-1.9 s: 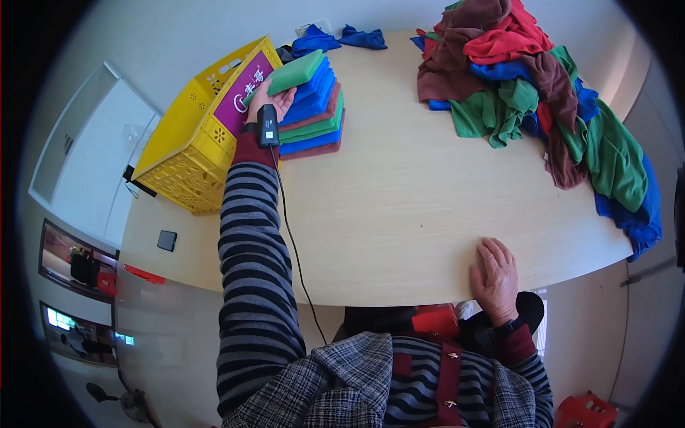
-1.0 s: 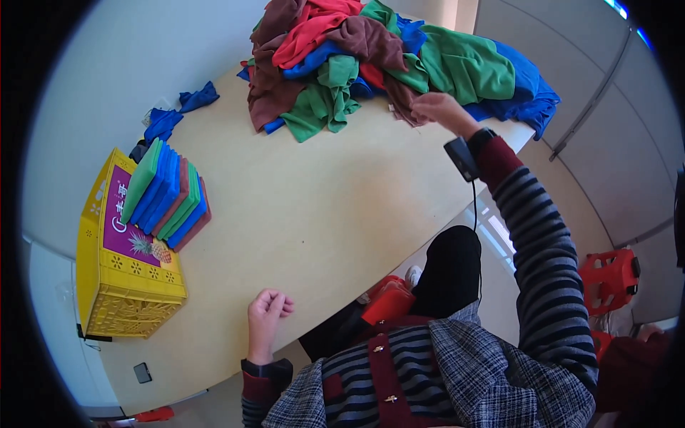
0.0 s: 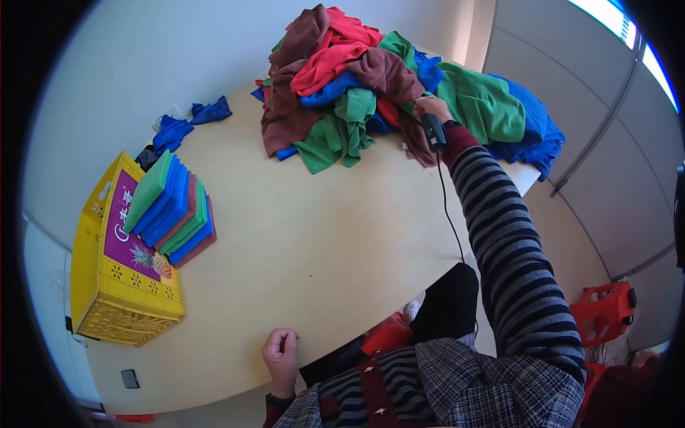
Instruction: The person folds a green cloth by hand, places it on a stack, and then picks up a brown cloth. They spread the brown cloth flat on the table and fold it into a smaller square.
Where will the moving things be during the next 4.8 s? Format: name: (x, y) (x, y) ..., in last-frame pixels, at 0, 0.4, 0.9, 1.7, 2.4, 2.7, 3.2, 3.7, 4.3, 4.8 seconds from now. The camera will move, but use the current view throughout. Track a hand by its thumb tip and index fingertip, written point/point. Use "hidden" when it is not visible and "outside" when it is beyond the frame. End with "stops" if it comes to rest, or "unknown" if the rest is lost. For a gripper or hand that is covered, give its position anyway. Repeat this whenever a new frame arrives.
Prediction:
brown cloth: (387, 75) (352, 150) (349, 249) (326, 248) (318, 278) (320, 284) (307, 286) (300, 295) (291, 301) (331, 287)
left hand: (292, 332)/(295, 337) (289, 333)/(291, 335) (305, 324)/(298, 314) (267, 308)/(267, 292) (228, 304)/(233, 300) (230, 310)/(231, 308) (366, 290)/(363, 283) (357, 278)/(352, 277) (350, 288)/(336, 288) (252, 316)/(242, 315)
right hand: (410, 97)/(412, 99) (351, 243)/(350, 242) (333, 305)/(324, 302) (379, 233)/(369, 217) (357, 242)/(352, 233) (376, 268)/(370, 261) (373, 265)/(370, 260) (368, 269)/(364, 264) (378, 263)/(372, 258) (407, 193)/(398, 189)

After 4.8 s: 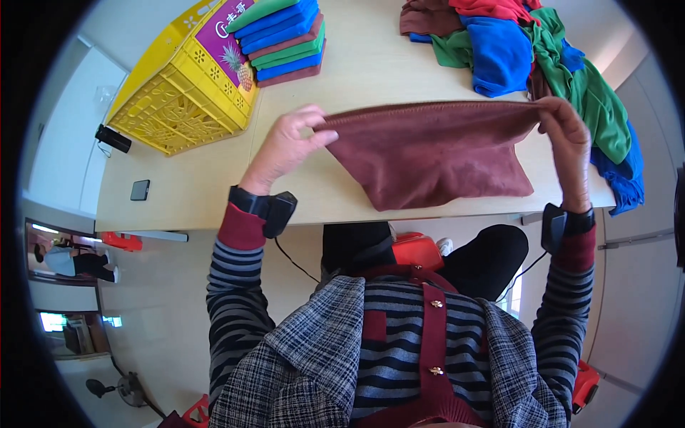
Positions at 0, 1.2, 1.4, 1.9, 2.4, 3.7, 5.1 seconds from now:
brown cloth: (430, 152) (373, 24) (377, 100) (397, 130) (406, 130) (409, 146) (393, 148)
left hand: (334, 139)/(323, 134) (257, 48)/(248, 44) (346, 173)/(346, 167) (395, 222)/(397, 218) (416, 232)/(417, 227) (338, 107)/(344, 85) (366, 131)/(360, 104)
right hand: (543, 111)/(538, 102) (513, 12)/(502, 3) (486, 97)/(481, 95) (502, 133)/(496, 129) (419, 174)/(431, 147) (385, 228)/(388, 201) (407, 125)/(415, 99)

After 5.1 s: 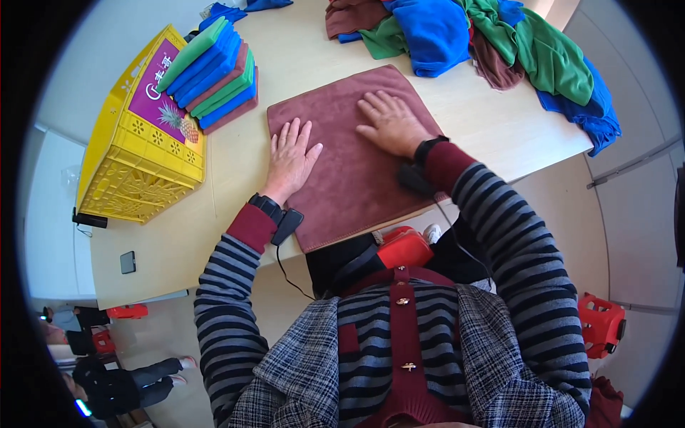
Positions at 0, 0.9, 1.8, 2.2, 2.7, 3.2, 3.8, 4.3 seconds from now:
brown cloth: (351, 158) (350, 157) (360, 150) (355, 155) (340, 156) (328, 145) (331, 153) (331, 151)
left hand: (320, 149)/(307, 123) (311, 129)/(300, 107) (324, 197)/(308, 160) (306, 144)/(298, 113) (345, 119)/(334, 93) (335, 206)/(315, 177) (327, 203)/(307, 180) (331, 199)/(312, 179)
right hand: (358, 132)/(360, 103) (347, 93)/(354, 73) (415, 137)/(409, 107) (405, 201)/(398, 163) (363, 186)/(350, 156) (399, 159)/(393, 130) (428, 120)/(419, 106) (370, 121)/(358, 107)

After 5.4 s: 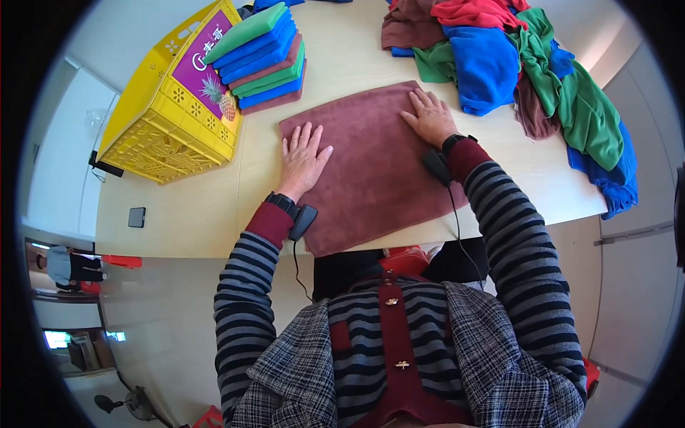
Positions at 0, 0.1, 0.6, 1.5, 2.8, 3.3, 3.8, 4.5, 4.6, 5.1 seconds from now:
brown cloth: (369, 166) (369, 166) (360, 169) (375, 162) (363, 157) (360, 164) stops
left hand: (330, 150)/(319, 126) (327, 144)/(315, 122) (334, 132)/(324, 111) (318, 134)/(299, 117) (370, 205)/(354, 175) (365, 217)/(349, 187) (365, 218)/(349, 188) unknown
right hand: (394, 113)/(402, 89) (395, 111)/(404, 88) (361, 112)/(364, 91) (425, 105)/(431, 87) (435, 182)/(435, 155) (434, 186)/(436, 159) unknown

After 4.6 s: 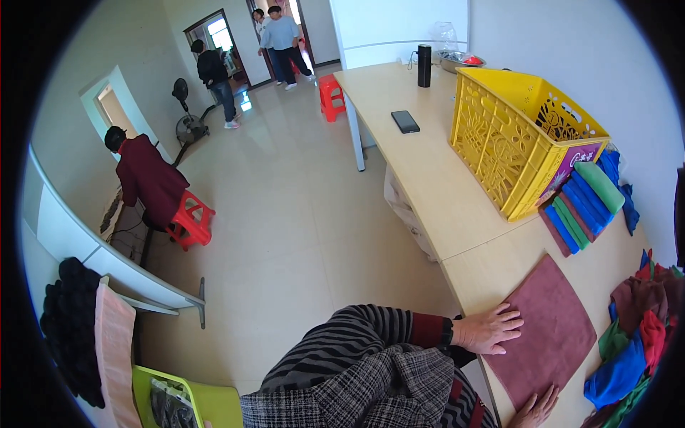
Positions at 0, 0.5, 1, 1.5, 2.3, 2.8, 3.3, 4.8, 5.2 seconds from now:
brown cloth: (542, 332) (542, 332) (541, 333) (539, 333) (538, 333) (537, 333) (534, 344) (539, 340) (537, 334)

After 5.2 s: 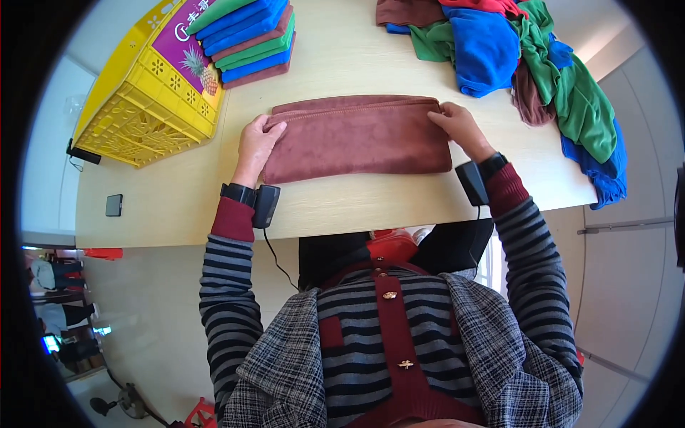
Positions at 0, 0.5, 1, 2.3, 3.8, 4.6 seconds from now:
brown cloth: (358, 137) (365, 133) (358, 136) (339, 151) (355, 141) (350, 145)
left hand: (282, 125)/(279, 124) (282, 118)/(277, 117) (279, 167)/(264, 144) (285, 131)/(282, 133) (332, 180)/(311, 158) (384, 176)/(376, 149)
right hand: (430, 113)/(431, 118) (440, 121)/(444, 126) (450, 158)/(449, 144) (395, 190)/(390, 155) (428, 169)/(428, 141) (406, 161)/(406, 133)

